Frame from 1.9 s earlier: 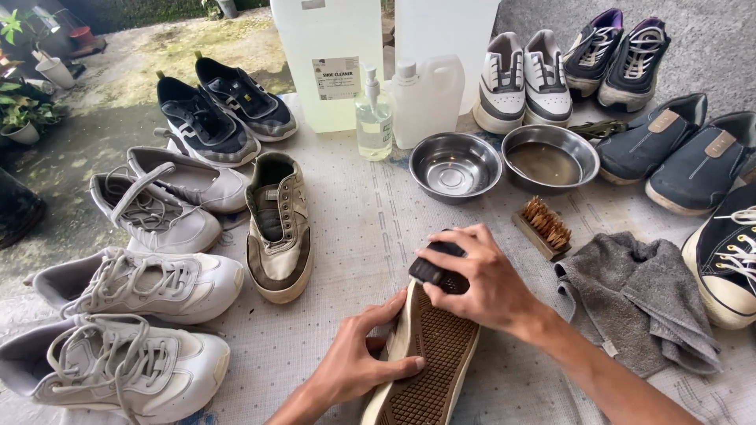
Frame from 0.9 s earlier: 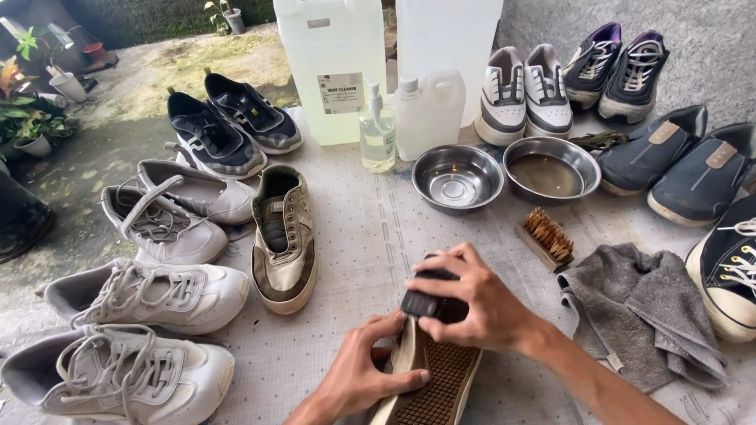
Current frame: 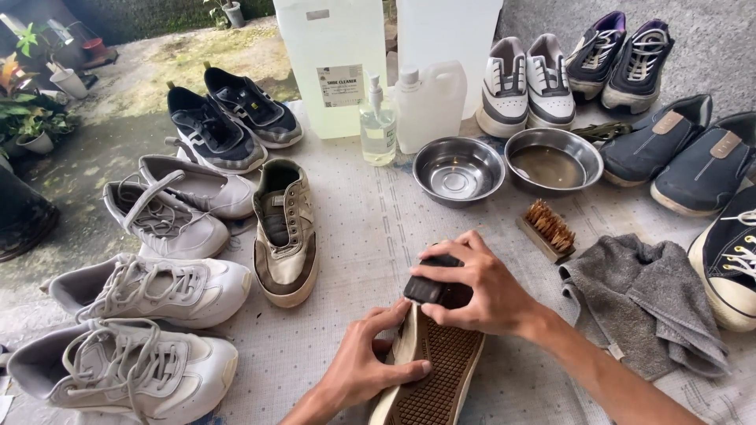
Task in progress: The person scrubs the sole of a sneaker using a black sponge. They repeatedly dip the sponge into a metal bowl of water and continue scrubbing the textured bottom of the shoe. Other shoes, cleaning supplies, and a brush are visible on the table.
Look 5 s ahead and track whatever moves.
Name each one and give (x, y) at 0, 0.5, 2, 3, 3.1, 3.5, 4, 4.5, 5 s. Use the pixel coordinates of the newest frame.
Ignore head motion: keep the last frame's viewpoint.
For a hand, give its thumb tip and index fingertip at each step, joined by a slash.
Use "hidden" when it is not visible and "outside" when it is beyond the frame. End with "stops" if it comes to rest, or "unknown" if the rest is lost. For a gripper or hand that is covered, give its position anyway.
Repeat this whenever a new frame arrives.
black scrubbing sponge: (437, 283) (443, 273) (449, 280) (441, 281) (439, 280) (448, 270) (456, 266) (456, 273) (448, 276)
right hand: (427, 314)/(414, 274) (429, 302)/(416, 265) (447, 316)/(427, 281) (431, 316)/(412, 278) (426, 312)/(410, 275) (440, 297)/(427, 261) (450, 292)/(439, 258) (448, 300)/(437, 266) (436, 303)/(425, 267)

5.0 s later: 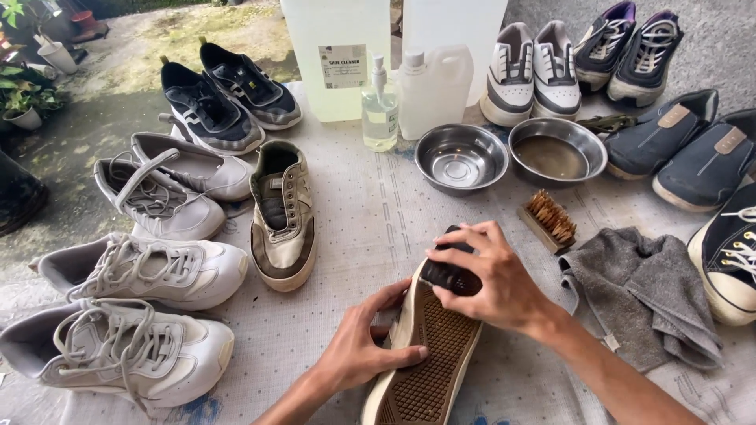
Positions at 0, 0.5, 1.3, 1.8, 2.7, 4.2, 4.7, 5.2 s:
black scrubbing sponge: (450, 264) (446, 268) (458, 273) (460, 286) (469, 263) (464, 257) (475, 253) (457, 262)
right hand: (436, 291)/(428, 254) (435, 300)/(425, 265) (450, 306)/(437, 270) (452, 326)/(437, 287) (449, 287)/(449, 251) (441, 274)/(451, 239) (455, 267)/(467, 239) (438, 281)/(438, 246)

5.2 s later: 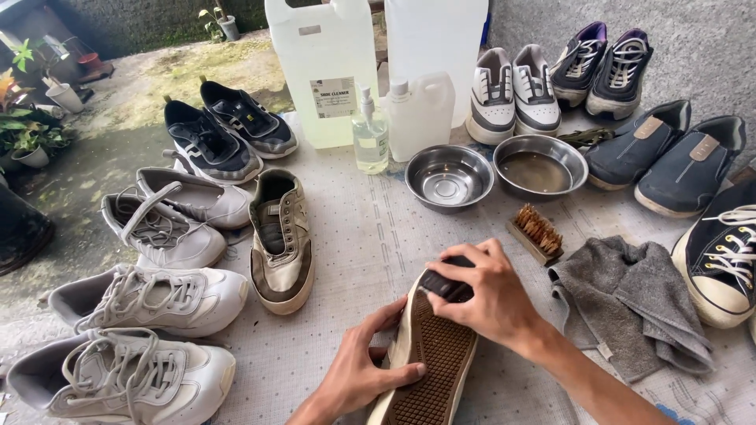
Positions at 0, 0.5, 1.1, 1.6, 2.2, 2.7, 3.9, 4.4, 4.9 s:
black scrubbing sponge: (448, 280) (439, 292) (433, 305) (439, 273) (454, 259) (452, 263) (437, 309) (455, 294) (459, 281)
right hand: (431, 299)/(429, 265) (425, 322)/(413, 284) (431, 345)/(404, 307) (419, 294)/(416, 259) (435, 276)/(440, 246) (436, 281)/(440, 253) (439, 346)/(413, 312) (455, 334)/(435, 299) (450, 316)/(436, 279)

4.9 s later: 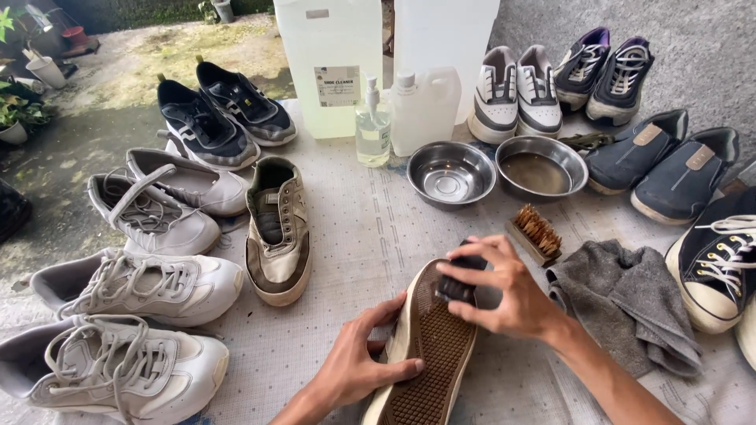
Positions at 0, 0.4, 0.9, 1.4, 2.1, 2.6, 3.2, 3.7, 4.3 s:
sneaker with brown textured sole: (428, 354) (426, 352) (428, 351) (424, 349) (425, 341) stops
black scrubbing sponge: (461, 276) (458, 293) (473, 269) (458, 284) (481, 273) (463, 277) (469, 275) (465, 286) (470, 285)
left hand: (422, 370)/(407, 297) (422, 368)/(406, 297) (422, 368)/(406, 296) (418, 366)/(406, 293) (412, 355)/(401, 288) (415, 356)/(407, 296) (413, 354)/(406, 297) stops
right hand: (450, 311)/(438, 273) (456, 332)/(434, 296) (454, 292)/(455, 260) (441, 314)/(435, 274) (458, 285)/(466, 255) (445, 296)/(445, 263) (447, 289)/(450, 258) (447, 309)/(442, 274) (450, 305)/(446, 275)

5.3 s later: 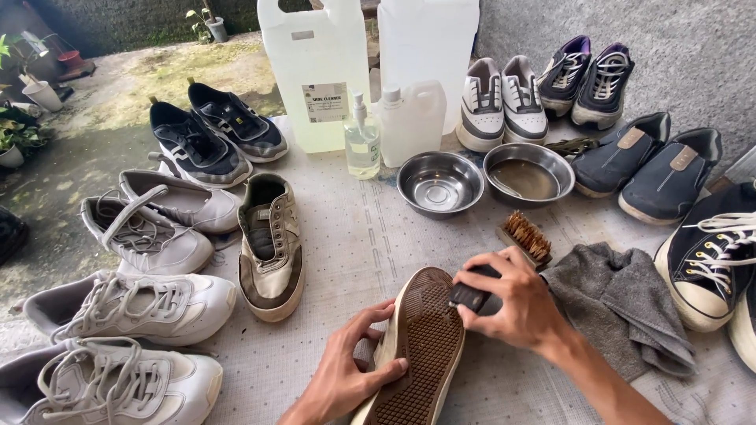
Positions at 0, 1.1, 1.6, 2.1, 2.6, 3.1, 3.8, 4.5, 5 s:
right hand: (458, 308)/(456, 282) (472, 316)/(462, 283) (464, 312)/(458, 282) (465, 312)/(462, 280) (472, 322)/(459, 290) (470, 330)/(453, 299) (463, 332)/(449, 297) (467, 334)/(451, 301) (457, 332)/(446, 299)

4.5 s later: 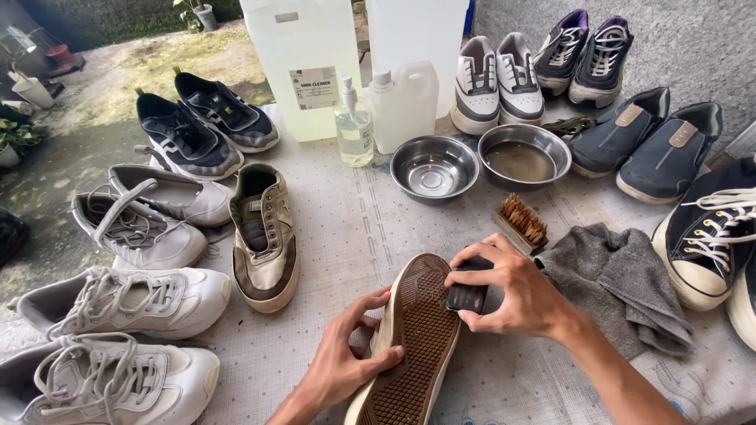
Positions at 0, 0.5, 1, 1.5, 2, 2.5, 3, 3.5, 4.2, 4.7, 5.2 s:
black scrubbing sponge: (471, 286) (467, 287) (460, 279) (456, 276) (464, 267) (461, 276) (456, 269) (450, 262) (428, 290) (427, 291) (437, 281)
right hand: (463, 318)/(446, 286) (453, 317)/(441, 284) (450, 310)/(439, 277) (442, 303)/(435, 270) (451, 296)/(443, 265) (446, 304)/(439, 272) (443, 297)/(434, 267) (433, 286)/(431, 257) (418, 321)/(405, 287) (414, 322)/(404, 286) (418, 309)/(413, 274)

